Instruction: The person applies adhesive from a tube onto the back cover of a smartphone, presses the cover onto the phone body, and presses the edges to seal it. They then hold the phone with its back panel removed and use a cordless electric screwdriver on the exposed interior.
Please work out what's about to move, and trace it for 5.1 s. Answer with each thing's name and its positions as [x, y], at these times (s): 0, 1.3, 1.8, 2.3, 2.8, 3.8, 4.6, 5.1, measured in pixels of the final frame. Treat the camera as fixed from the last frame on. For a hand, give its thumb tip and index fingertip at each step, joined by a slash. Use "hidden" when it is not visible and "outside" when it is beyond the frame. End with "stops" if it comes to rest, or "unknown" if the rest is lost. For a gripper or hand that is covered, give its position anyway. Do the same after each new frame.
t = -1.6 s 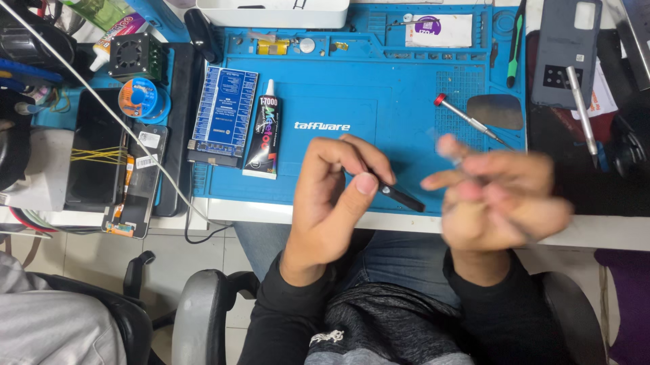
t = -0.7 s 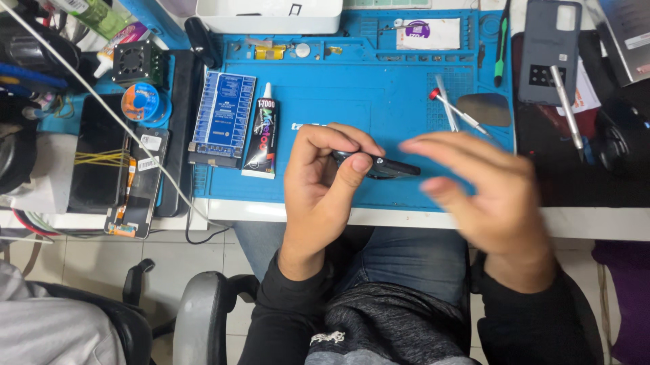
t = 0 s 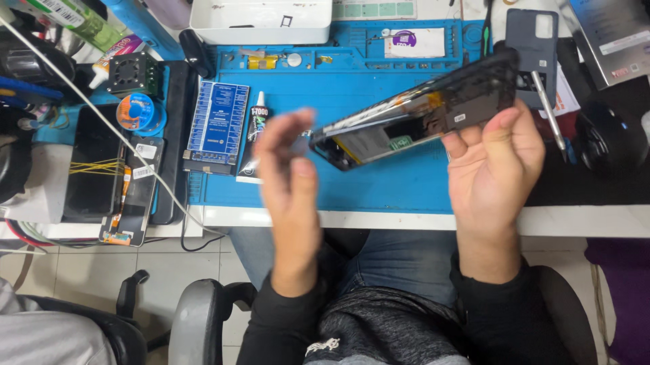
black smartphone with open back: [414, 109] [365, 160] [365, 159] [369, 162] [384, 163] [385, 164] [374, 171] [402, 155]
left hand: [306, 155]/[293, 116] [326, 160]/[319, 149] [341, 165]/[332, 151] [350, 172]/[354, 157] [371, 172]/[378, 160] [375, 175]/[379, 164] [337, 154]/[336, 122] [400, 158]/[402, 111]
right hand: [507, 106]/[480, 106] [398, 174]/[421, 153] [397, 157]/[403, 152] [389, 167]/[402, 156] [390, 172]/[403, 158] [394, 169]/[405, 156] [419, 158]/[404, 149] [413, 112]/[395, 81]

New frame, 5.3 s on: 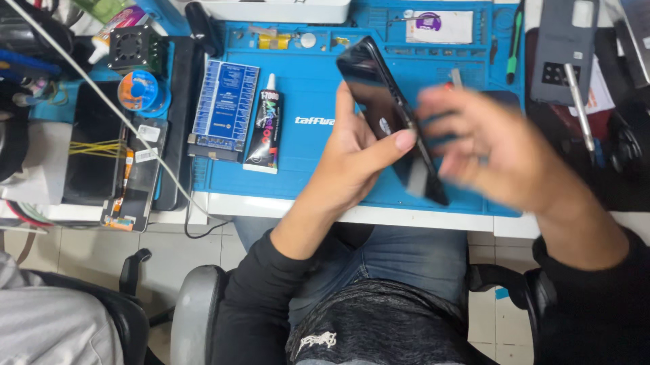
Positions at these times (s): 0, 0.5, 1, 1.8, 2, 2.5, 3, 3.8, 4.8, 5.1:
black smartphone with open back: [391, 120] [388, 150] [385, 156] [376, 151] [377, 150] [395, 133] [401, 123] [420, 149] [396, 151] [396, 151]
left hand: [404, 139]/[378, 81] [366, 155]/[356, 109] [362, 162]/[352, 139] [370, 166]/[353, 152] [374, 161]/[359, 142] [411, 159]/[381, 105] [437, 149]/[384, 88] [412, 145]/[391, 98] [379, 159]/[373, 122] [381, 158]/[371, 126]
right hand: [432, 162]/[422, 93] [424, 174]/[416, 152] [403, 168]/[401, 151] [392, 165]/[391, 151] [389, 162]/[387, 145] [404, 144]/[386, 119] [419, 128]/[413, 115] [427, 142]/[408, 98] [419, 168]/[411, 142] [407, 171]/[417, 152]

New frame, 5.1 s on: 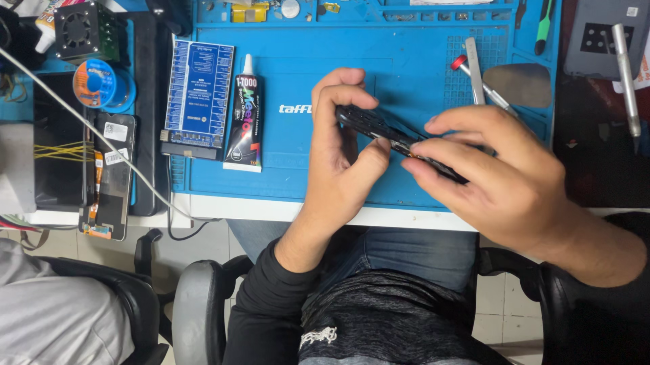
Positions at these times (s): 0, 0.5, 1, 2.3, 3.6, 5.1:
left hand: [381, 145]/[369, 111] [380, 145]/[368, 110] [380, 139]/[366, 105] [382, 139]/[368, 106] [391, 153]/[357, 114] [395, 163]/[368, 121]
right hand: [410, 163]/[422, 142] [405, 162]/[418, 138] [415, 141]/[424, 132] [410, 156]/[411, 136] [414, 157]/[411, 139] [420, 164]/[409, 133]

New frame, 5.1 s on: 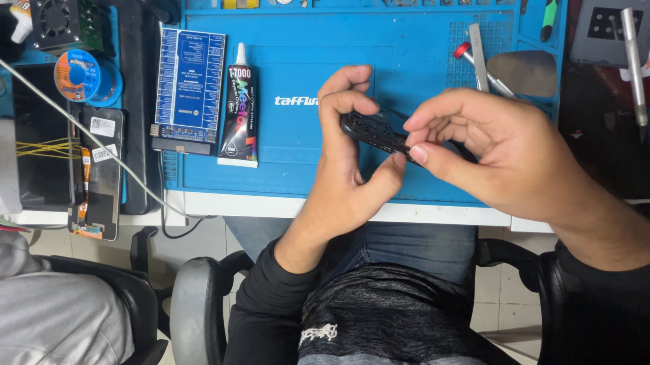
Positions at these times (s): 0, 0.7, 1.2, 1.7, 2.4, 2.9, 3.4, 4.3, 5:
black smartphone with open back: [396, 140] [407, 126] [404, 165] [412, 180] [412, 180] [412, 180] [412, 180] [399, 158] [392, 143]
black T-7000 adhesive tube: [239, 114] [239, 114] [239, 114] [239, 114] [488, 174] [504, 141] [528, 89] [552, 162] [544, 150]
small white tube cap: [242, 53] [242, 53] [242, 53] [242, 53] [374, 169] hidden hidden [260, 21] [260, 21]
left hand: [395, 156]/[367, 113] [366, 111]/[358, 101] [354, 190]/[353, 169] [332, 133]/[321, 111] [442, 196]/[387, 150] [393, 119]/[401, 96] [296, 67]/[288, 59] [343, 198]/[348, 139] [361, 146]/[380, 128]
right hand: [420, 157]/[409, 126] [528, 40]/outside unknown

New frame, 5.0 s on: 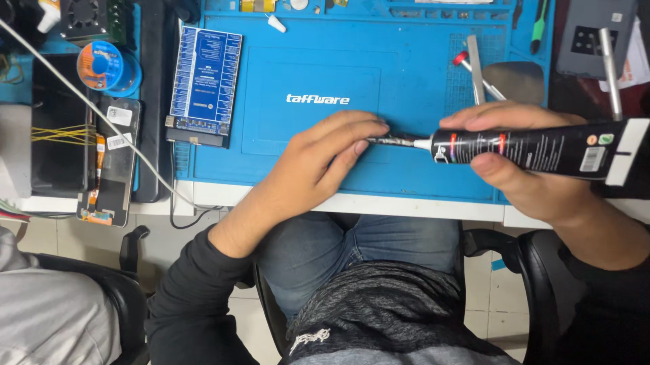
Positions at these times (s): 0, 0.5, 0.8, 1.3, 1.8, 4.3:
black smartphone with open back: [394, 142] [395, 145] [394, 142] [398, 141] [405, 144] [448, 188]
black T-7000 adhesive tube: [533, 149] [517, 166] [512, 170] [507, 172] [555, 135] [480, 26]
left hand: [364, 145]/[383, 128] [363, 160]/[384, 150] [360, 161]/[384, 152] [360, 160]/[388, 148] [361, 156]/[381, 139] [513, 100]/[564, 70]
right hand: [471, 160]/[469, 126] [453, 175]/[455, 142] [446, 178]/[448, 142] [442, 176]/[447, 142] [522, 146]/[512, 113] outside

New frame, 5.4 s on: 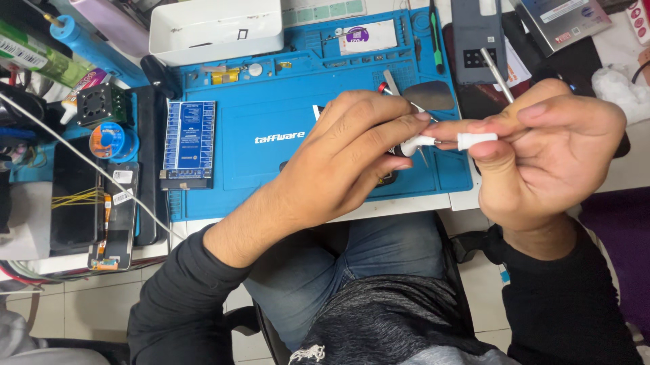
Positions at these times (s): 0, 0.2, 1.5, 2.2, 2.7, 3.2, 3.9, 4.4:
black smartphone with open back: [384, 179] [384, 179] [384, 179] [323, 133] [319, 145] [319, 136] [324, 108] [342, 101]
black T-7000 adhesive tube: [361, 132] [354, 135] [246, 128] [240, 134] stops
small white tube cap: [475, 141] [464, 139] [293, 112] [279, 112] stops
left hand: [412, 168]/[422, 120] [405, 168]/[411, 123] [298, 126]/[288, 95] [306, 137]/[283, 95] [313, 146]/[300, 119] [362, 158]/[307, 99] [371, 137]/[297, 70] [373, 149]/[326, 63]
right hand: [485, 133]/[533, 103] [471, 132]/[517, 106] [372, 191]/[346, 133] [378, 161]/[354, 107] [365, 175]/[348, 141] [347, 134]/[324, 106] [379, 102]/[376, 90] [379, 94]/[349, 56]

